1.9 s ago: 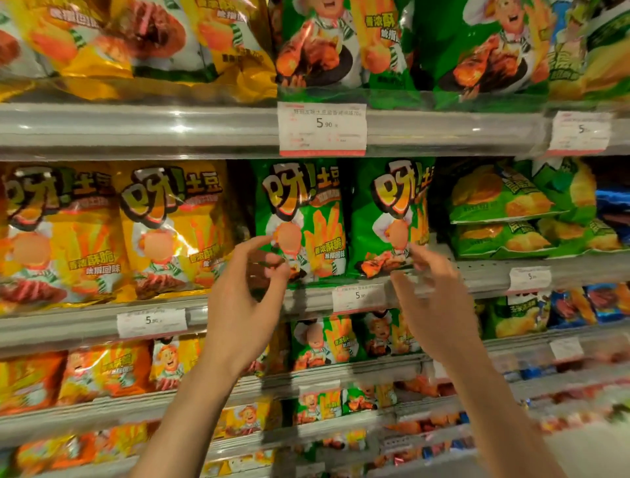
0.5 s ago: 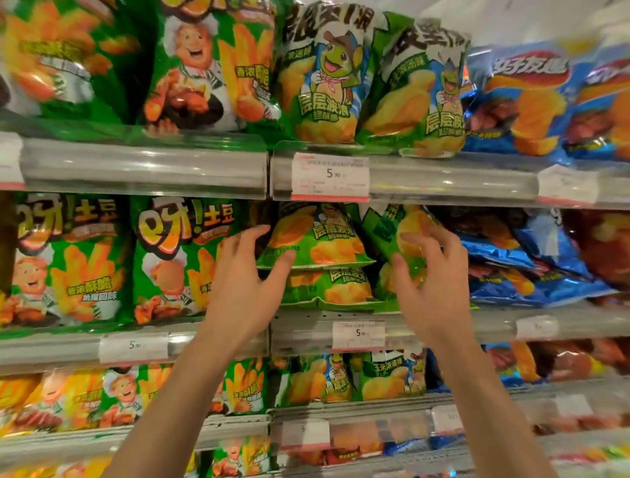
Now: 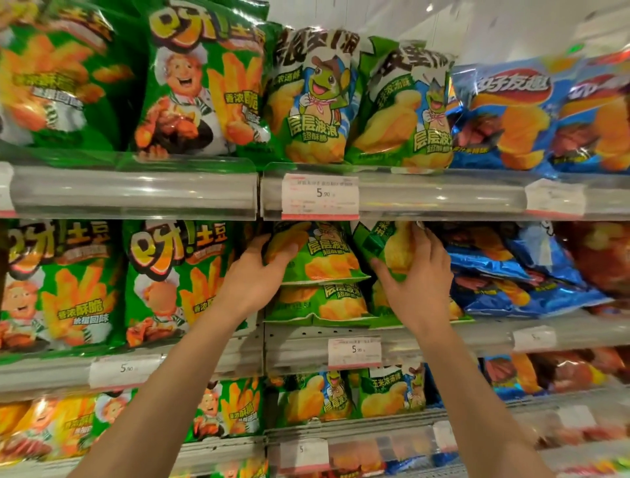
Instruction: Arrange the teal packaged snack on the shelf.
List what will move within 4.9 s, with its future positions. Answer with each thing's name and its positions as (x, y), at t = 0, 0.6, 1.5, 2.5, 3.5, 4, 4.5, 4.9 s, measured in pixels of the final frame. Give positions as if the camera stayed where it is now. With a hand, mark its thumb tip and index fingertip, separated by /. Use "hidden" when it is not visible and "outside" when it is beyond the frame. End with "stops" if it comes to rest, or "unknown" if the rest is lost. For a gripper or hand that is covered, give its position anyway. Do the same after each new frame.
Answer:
green corn chip bag with turtle: (315, 254) (309, 271) (303, 285) (215, 295) (208, 294) (211, 296) (290, 286) (305, 277)
green corn chip bag with turtle: (317, 304) (317, 304) hidden (307, 281) (298, 257) (296, 258) hidden hidden
green corn chip bag with turtle: (392, 246) (394, 247) (372, 247) stops
left hand: (293, 240)/(271, 230) (284, 267)/(261, 238) (282, 291)/(249, 249) (207, 277)/(157, 231) (196, 278)/(143, 226) (198, 279)/(148, 227) (278, 273)/(247, 241) (296, 266)/(273, 234)
right hand: (375, 259)/(417, 229) (384, 253)/(413, 224) (329, 259)/(349, 244) (295, 272)/(330, 249) (290, 261)/(325, 222) (294, 253)/(315, 230) (330, 253)/(327, 248) (329, 266)/(333, 253)

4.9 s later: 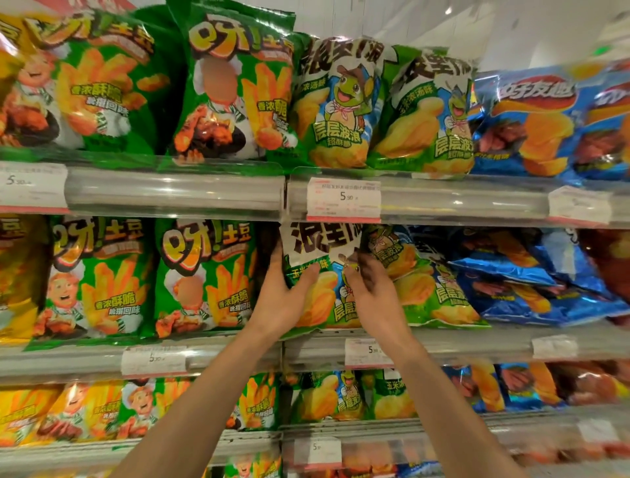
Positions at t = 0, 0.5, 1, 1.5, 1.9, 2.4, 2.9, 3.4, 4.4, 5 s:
green corn chip bag with turtle: (392, 249) (392, 249) (392, 249) (392, 249) (392, 249) (390, 250) (439, 268) (434, 293) (352, 297) (352, 296)
green corn chip bag with turtle: (433, 294) (433, 294) (433, 294) (433, 294) (433, 294) (433, 294) (433, 294) (420, 284) (398, 268) (396, 254)
left hand: (316, 266)/(294, 235) (304, 291)/(282, 247) (298, 338)/(297, 316) (398, 308)/(389, 288) (363, 289)/(355, 266) (364, 280)/(356, 255) (420, 253)/(375, 237) (435, 277)/(391, 241) (353, 286)/(308, 241) (353, 286)/(311, 242)
right hand: (348, 267)/(351, 255) (361, 294)/(369, 275) (432, 345)/(427, 333) (482, 302)/(473, 291) (397, 249)/(416, 228) (413, 226)/(414, 230) (479, 268)/(474, 260) (480, 299)/(464, 281) (385, 268)/(404, 234) (380, 258)/(422, 235)

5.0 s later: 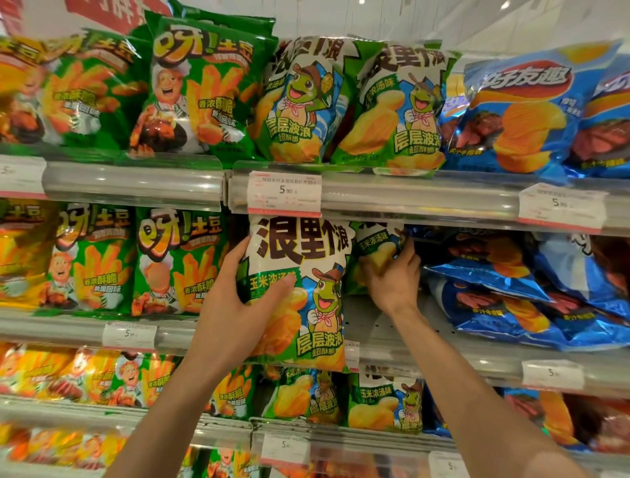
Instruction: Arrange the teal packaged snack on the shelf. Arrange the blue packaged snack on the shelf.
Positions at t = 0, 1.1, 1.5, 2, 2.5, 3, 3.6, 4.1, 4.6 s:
green corn chip bag with turtle: (297, 291) (367, 273) (363, 278) (371, 275) stops
green corn chip bag with turtle: (377, 256) hidden hidden hidden hidden hidden (456, 267) hidden hidden
left hand: (290, 279)/(257, 234) (308, 260)/(292, 235) (303, 279)/(266, 238) (308, 278)/(276, 238) (276, 291)/(263, 254) (340, 352)/(342, 338) (468, 307)/(461, 301) (480, 262)/(450, 243) (485, 263)/(450, 251)
right hand: (360, 259)/(410, 238) (398, 228)/(412, 219) (350, 266)/(398, 234) (346, 275)/(397, 242) (367, 300)/(390, 269) (446, 382)/(442, 371) (578, 357)/(568, 350) (578, 295)/(621, 256) (572, 281)/(593, 267)

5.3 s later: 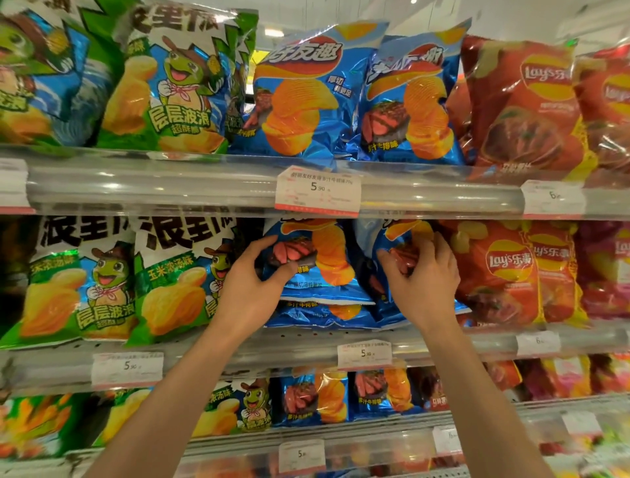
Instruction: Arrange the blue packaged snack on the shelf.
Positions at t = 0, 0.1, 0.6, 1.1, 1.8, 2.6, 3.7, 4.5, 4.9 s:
blue ridged chip bag: (313, 262) (308, 263) (279, 277) (214, 285) (193, 284) (223, 281) (300, 273) stops
blue ridged chip bag: (320, 314) (320, 314) (320, 303) (321, 293) (303, 251) (322, 255) hidden hidden hidden
blue ridged chip bag: (399, 261) (397, 261) (407, 265) (407, 265) (407, 265) (407, 265) (395, 268) (385, 267) (365, 275)
left hand: (294, 264)/(278, 235) (286, 269)/(271, 237) (270, 286)/(232, 230) (213, 268)/(168, 221) (193, 263)/(147, 218) (233, 269)/(188, 222) (296, 277)/(293, 246) (376, 248)/(358, 239) (360, 265)/(331, 236)
right hand: (383, 251)/(412, 242) (380, 253)/(399, 246) (315, 268)/(320, 265) (302, 266)/(338, 257) (293, 254)/(338, 232) (323, 247)/(345, 237) (391, 248)/(408, 240) (396, 261)/(413, 241) (434, 257)/(414, 253)

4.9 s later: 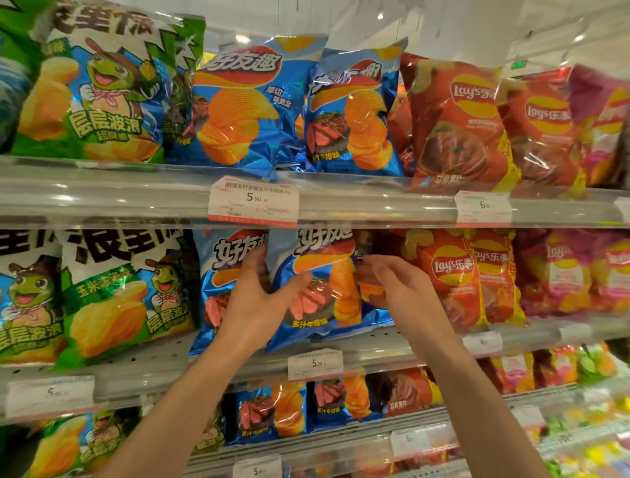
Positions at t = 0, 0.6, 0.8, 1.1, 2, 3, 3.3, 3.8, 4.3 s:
blue ridged chip bag: (228, 286) hidden hidden hidden (250, 286) stops
blue ridged chip bag: (315, 284) (250, 290) (246, 288) (252, 289) (339, 286) (329, 281) (330, 277) (330, 277) (337, 275)
blue ridged chip bag: (374, 301) (347, 268) (330, 262) (327, 261) hidden hidden hidden hidden hidden
left hand: (307, 274)/(280, 245) (235, 279)/(206, 245) (230, 273)/(200, 244) (238, 278)/(207, 246) (255, 314)/(237, 269) (235, 317)/(230, 289) (224, 370)/(225, 347) (295, 351)/(291, 332) (341, 251)/(292, 248)
right hand: (379, 265)/(362, 261) (334, 264)/(355, 251) (315, 254)/(342, 239) (322, 238)/(339, 233) (336, 269)/(386, 248) (326, 323)/(348, 296) (344, 388)/(350, 371) (404, 366)/(399, 351) (369, 247)/(360, 253)

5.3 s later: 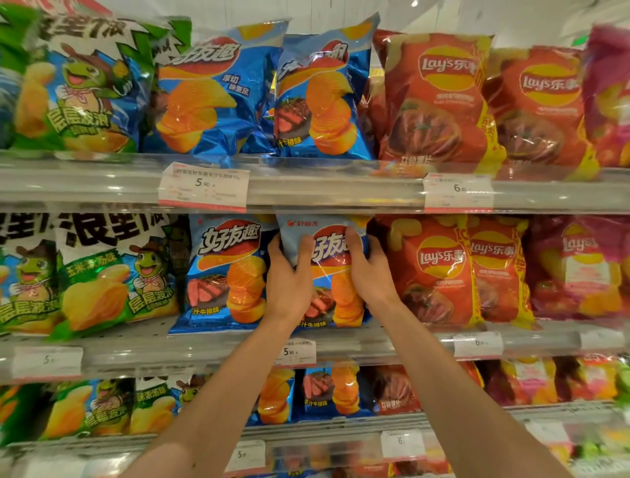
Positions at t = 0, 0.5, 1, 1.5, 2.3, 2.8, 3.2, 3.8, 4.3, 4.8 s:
blue ridged chip bag: (226, 273) (226, 273) (226, 273) (226, 273) (226, 273) (226, 273) (223, 269) (237, 273) (241, 274) (244, 273)
left hand: (307, 237)/(288, 229) (311, 255)/(290, 247) (314, 238)/(296, 238) (317, 234)/(305, 238) (275, 306)/(279, 291) (176, 305)/(183, 298) (207, 279)/(194, 245) (203, 227)/(205, 234) (214, 229)/(215, 237) (215, 230)/(214, 241)
right hand: (350, 229)/(347, 236) (340, 241)/(339, 246) (349, 237)/(355, 251) (354, 240)/(364, 256) (387, 315)/(386, 306) (310, 336)/(307, 326) (266, 264)/(276, 260) (257, 236)/(268, 236) (250, 229)/(275, 239) (250, 230)/(285, 232)

